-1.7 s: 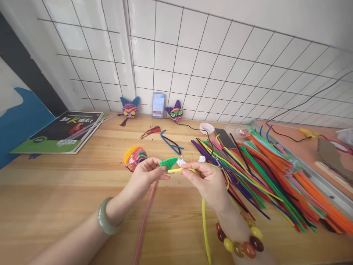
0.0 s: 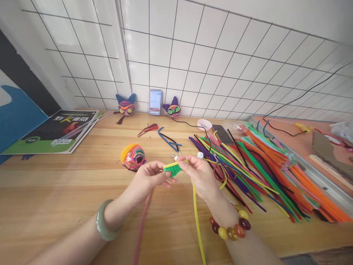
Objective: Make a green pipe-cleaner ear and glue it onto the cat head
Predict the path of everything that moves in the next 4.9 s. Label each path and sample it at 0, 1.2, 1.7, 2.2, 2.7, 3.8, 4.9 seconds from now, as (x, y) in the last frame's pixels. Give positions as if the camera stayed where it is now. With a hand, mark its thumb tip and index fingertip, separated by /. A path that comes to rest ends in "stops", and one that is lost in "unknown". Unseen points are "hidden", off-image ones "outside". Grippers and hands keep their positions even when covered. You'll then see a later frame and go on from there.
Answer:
green pipe-cleaner ear: (172, 170) (172, 168) (172, 168) (172, 168) (172, 168) (169, 164) (169, 163)
yellow pipe cleaner: (195, 199) (194, 199) (194, 198) (195, 198) (193, 199) (183, 197) (163, 195)
left hand: (171, 174)/(169, 171) (172, 172)/(164, 160) (172, 172)/(163, 162) (172, 172)/(164, 165) (172, 172)/(164, 165) (168, 167)/(159, 161) (168, 167)/(160, 161)

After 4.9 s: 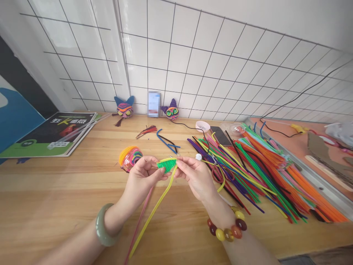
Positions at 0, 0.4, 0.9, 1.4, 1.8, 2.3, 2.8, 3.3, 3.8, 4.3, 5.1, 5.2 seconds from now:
left hand: (167, 170)/(158, 163) (166, 170)/(157, 162) (168, 171)/(162, 160) (160, 161)/(172, 166) (163, 169)/(171, 168) (164, 174)/(172, 162) (163, 173)/(172, 163) (164, 173)/(173, 163) (165, 172)/(173, 163) (165, 171)/(173, 162) (162, 169)/(171, 162) (164, 171)/(173, 162)

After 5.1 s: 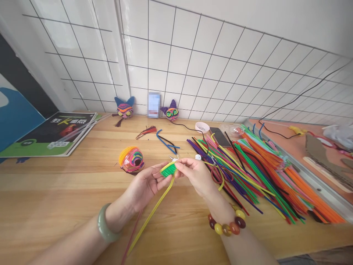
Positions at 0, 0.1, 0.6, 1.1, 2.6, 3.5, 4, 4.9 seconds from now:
green pipe-cleaner ear: (168, 170) (168, 170) (169, 171) (169, 171) (171, 174) (172, 169) (176, 164) (178, 165)
yellow pipe cleaner: (161, 199) (161, 200) (161, 199) (162, 199) (168, 200) (170, 197) (173, 193) (179, 196)
left hand: (161, 170)/(171, 162) (164, 172)/(172, 163) (164, 172)/(173, 163) (164, 170)/(171, 163) (168, 173)/(172, 165) (163, 166)/(174, 168) (153, 156)/(168, 160) (159, 161)/(162, 166)
right hand: (177, 164)/(174, 165) (177, 164)/(174, 165) (177, 164)/(174, 165) (177, 164)/(174, 166) (177, 165)/(175, 168) (181, 162)/(179, 165) (186, 159)/(185, 162) (189, 159)/(188, 161)

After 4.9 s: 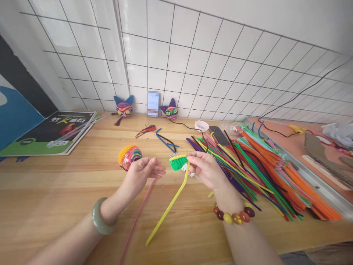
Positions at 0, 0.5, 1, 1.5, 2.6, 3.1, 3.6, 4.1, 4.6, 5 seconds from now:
green pipe-cleaner ear: (178, 163) (176, 164) (172, 171) (170, 171) (166, 186) (165, 186) (165, 182) stops
yellow pipe cleaner: (178, 194) (177, 195) (176, 197) (176, 199) (179, 205) (180, 204) (181, 204) (183, 199) stops
left hand: (159, 159)/(161, 164) (167, 171)/(164, 167) (168, 169)/(168, 172) (165, 165)/(169, 162) (169, 178)/(171, 184) (169, 178)/(172, 182) (169, 175)/(172, 177) (162, 164)/(163, 167) (164, 166)/(160, 172) (160, 163)/(160, 168)
right hand: (188, 157)/(187, 160) (186, 158)/(185, 162) (180, 163)/(178, 166) (179, 165)/(178, 169) (172, 176)/(172, 180) (173, 172)/(172, 178) (171, 173)/(170, 177) (174, 172)/(175, 178) stops

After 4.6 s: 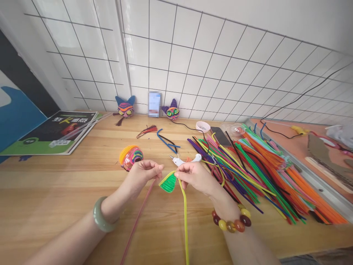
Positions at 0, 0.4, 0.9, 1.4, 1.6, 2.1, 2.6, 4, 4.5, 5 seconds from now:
green pipe-cleaner ear: (168, 183) (168, 183) (168, 184) (168, 183) (168, 184) (167, 184) (167, 182) (165, 181) (166, 179) (167, 171)
yellow pipe cleaner: (185, 201) (185, 202) (185, 202) (185, 202) (185, 202) (184, 202) (181, 201) (185, 204) (197, 201) (195, 199)
left hand: (165, 167)/(161, 173) (161, 164)/(161, 169) (162, 166)/(157, 171) (159, 161)/(155, 172) (167, 168)/(168, 168) (171, 177)/(172, 182) (171, 176)/(173, 181) (169, 174)/(170, 180) (170, 176)/(171, 178) (167, 169)/(168, 169)
right hand: (175, 173)/(176, 180) (176, 173)/(177, 179) (175, 175)/(177, 181) (175, 174)/(176, 179) (175, 174)/(175, 179) (173, 173)/(173, 179) (173, 172)/(172, 177) (175, 178)/(166, 169) (171, 173)/(166, 169) (174, 166)/(171, 165)

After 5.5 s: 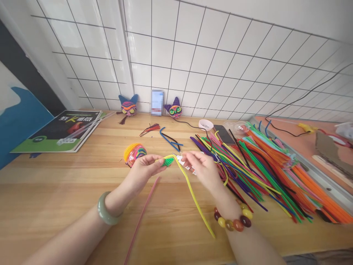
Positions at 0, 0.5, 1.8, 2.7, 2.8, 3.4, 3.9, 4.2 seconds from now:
green pipe-cleaner ear: (168, 161) (163, 156) stops
left hand: (165, 161)/(166, 160) (159, 155)/(160, 155) (160, 157)/(158, 155) stops
right hand: (188, 154)/(183, 156) (197, 162)/(185, 154) (185, 178)/(186, 177) (182, 176)/(185, 180) (182, 177)/(185, 181) (182, 177)/(183, 180) (181, 177)/(182, 179) (181, 178)/(185, 182)

